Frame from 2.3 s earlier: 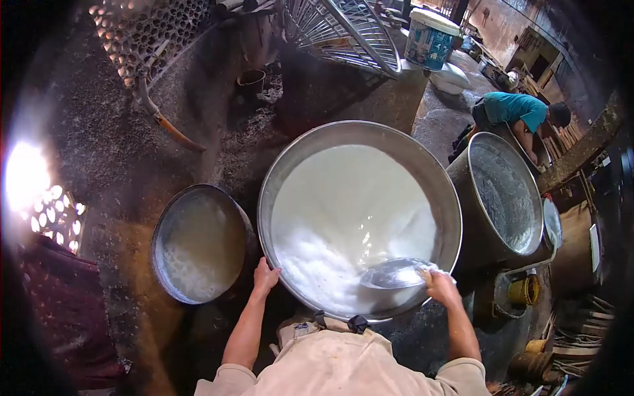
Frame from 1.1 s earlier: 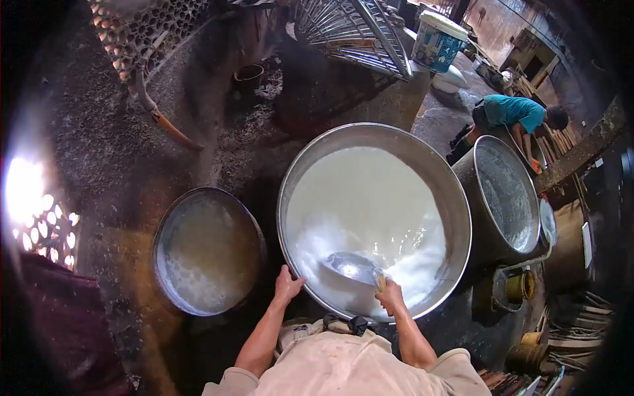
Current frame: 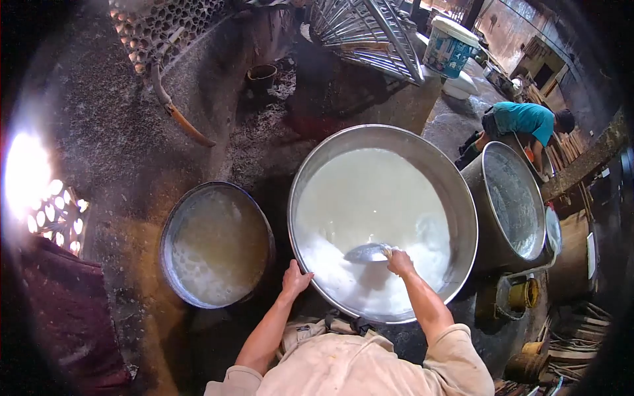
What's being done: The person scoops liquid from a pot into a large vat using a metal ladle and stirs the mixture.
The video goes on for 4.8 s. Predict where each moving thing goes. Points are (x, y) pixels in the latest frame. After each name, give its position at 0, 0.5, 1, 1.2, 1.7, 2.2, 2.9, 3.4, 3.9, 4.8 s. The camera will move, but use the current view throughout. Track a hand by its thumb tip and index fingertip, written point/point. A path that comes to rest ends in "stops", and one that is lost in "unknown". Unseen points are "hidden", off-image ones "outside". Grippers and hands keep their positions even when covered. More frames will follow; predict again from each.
wide metal ladle with wooden handle: (369, 253) (428, 276) (419, 225) (400, 241) (359, 267) (338, 195) (387, 268) (445, 260) (411, 235) (354, 291)
right hand: (390, 263)/(391, 257) (460, 286)/(458, 276) (445, 243)/(444, 238) (425, 258)/(426, 254) (384, 292)/(388, 286) (374, 215)/(372, 204) (408, 279)/(409, 271) (473, 268)/(475, 262) (436, 251)/(436, 248) (383, 318)/(388, 310)

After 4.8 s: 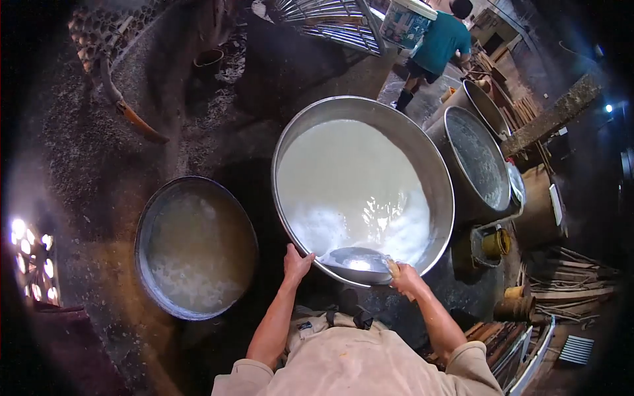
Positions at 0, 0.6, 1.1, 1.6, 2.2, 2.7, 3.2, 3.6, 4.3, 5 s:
wide metal ladle with wooden handle: (357, 262) (439, 312) (498, 291) (298, 238) (206, 221) (197, 261) (218, 234) (345, 196) (376, 210) (197, 196)
left hand: (314, 254)/(298, 249) (312, 255)/(298, 249) (270, 312)/(270, 311) (217, 338)/(216, 336) (194, 320)/(194, 320) (194, 321)/(194, 320) (217, 335)/(216, 332) (257, 321)/(256, 318) (252, 306)/(247, 304) (211, 349)/(209, 346)
right hand: (393, 282)/(394, 273) (482, 329)/(481, 314) (471, 334)/(473, 329) (300, 295)/(304, 293) (232, 235)/(239, 236) (226, 290)/(229, 291) (271, 268)/(272, 265) (387, 235)/(390, 233) (374, 253)/(377, 254) (240, 222)/(242, 221)

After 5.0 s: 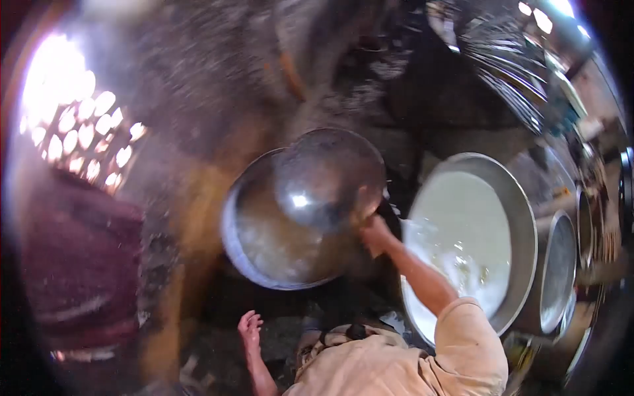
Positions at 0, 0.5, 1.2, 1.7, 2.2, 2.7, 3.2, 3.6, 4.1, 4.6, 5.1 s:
wide metal ladle with wooden handle: (330, 180) (290, 229) (325, 223) (463, 256) (465, 273) (450, 247) (317, 176) (291, 233) (294, 226) (445, 249) (472, 266)
left hand: (256, 316)/(254, 312) (235, 349)/(236, 348) (255, 323)/(254, 319) (312, 315)/(310, 309) (332, 306)/(328, 300) (308, 307)/(305, 301) (245, 329)/(244, 326) (234, 351)/(234, 350) (242, 339)/(242, 337) (311, 319)/(311, 313) (361, 307)/(357, 301)
right hand: (358, 227)/(360, 226) (310, 250)/(311, 254) (360, 276)/(361, 272) (465, 305)/(466, 305) (445, 309)/(447, 310) (424, 295)/(425, 299) (350, 201)/(358, 197) (312, 260)/(314, 261) (322, 275)/(322, 271) (461, 302)/(462, 303) (458, 307)/(460, 308)

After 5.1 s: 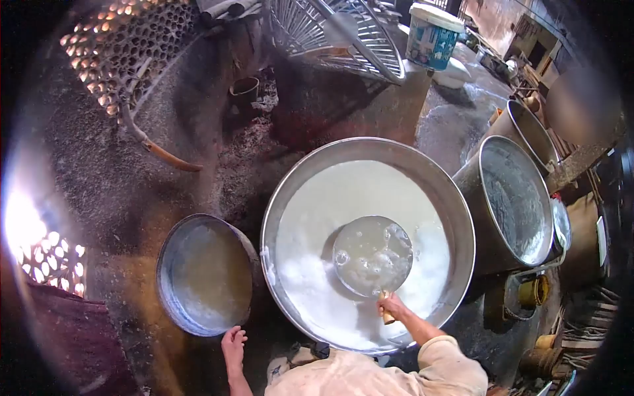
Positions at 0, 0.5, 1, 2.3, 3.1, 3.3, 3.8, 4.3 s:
wide metal ladle with wooden handle: (372, 256) (391, 260) (443, 221) (369, 288) (435, 234) (415, 251) (359, 290) (318, 280)
left hand: (241, 333)/(239, 328) (258, 318)/(256, 315) (252, 322)/(252, 316) (261, 318)/(260, 311) (293, 314)/(274, 303) (292, 314)/(274, 303) (288, 311)/(273, 299) (287, 309)/(277, 296)
right hand: (376, 303)/(380, 303) (390, 302)/(393, 301) (461, 261)/(466, 257) (392, 297)/(394, 291) (462, 255)/(461, 247) (442, 268)/(442, 266) (389, 311)/(391, 306) (363, 303)/(368, 292)

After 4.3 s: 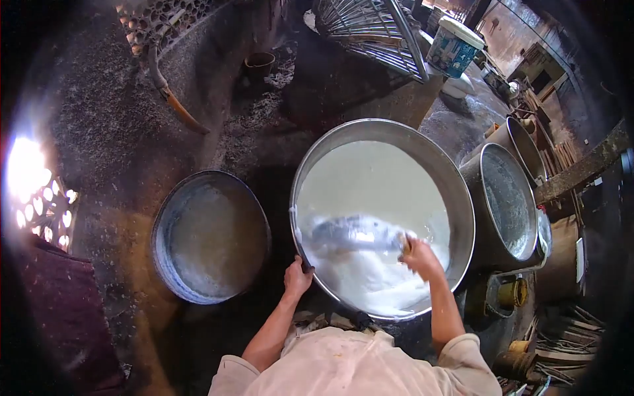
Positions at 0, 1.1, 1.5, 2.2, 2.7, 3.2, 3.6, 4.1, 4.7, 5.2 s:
wide metal ladle with wooden handle: (357, 235) (417, 267) (452, 237) (395, 247) (354, 261) (341, 208) (368, 249) (421, 271) (428, 222) (383, 258)
right hand: (400, 257)/(403, 248) (437, 278)/(436, 272) (481, 251)/(478, 243) (420, 264)/(420, 260) (389, 286)/(390, 277) (374, 221)/(373, 212) (395, 258)/(394, 251) (450, 279)/(449, 273) (451, 241)/(451, 234) (407, 275)/(408, 272)

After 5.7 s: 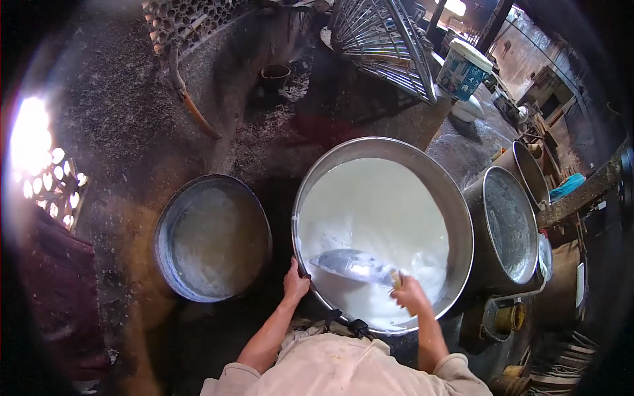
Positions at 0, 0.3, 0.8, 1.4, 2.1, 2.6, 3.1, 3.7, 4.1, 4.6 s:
wide metal ladle with wooden handle: (352, 266) (344, 212) (369, 264) (428, 292) (405, 255) (358, 281) (351, 221) (369, 261) (405, 288) (447, 237)
left hand: (309, 275)/(294, 255) (309, 276)/(296, 255) (308, 276)/(292, 255) (307, 274)/(292, 260) (308, 275)/(292, 259) (310, 276)/(302, 268) (311, 275)/(301, 267) (309, 274)/(299, 266) (309, 275)/(302, 267) (309, 274)/(298, 262)
right hand: (392, 293)/(395, 285) (379, 232)/(380, 223) (392, 277)/(393, 273) (459, 299)/(456, 293) (427, 273)/(427, 266) (384, 305)/(386, 300) (389, 246)/(391, 236) (391, 270)/(393, 267) (433, 298)/(432, 293) (468, 264)/(468, 255)

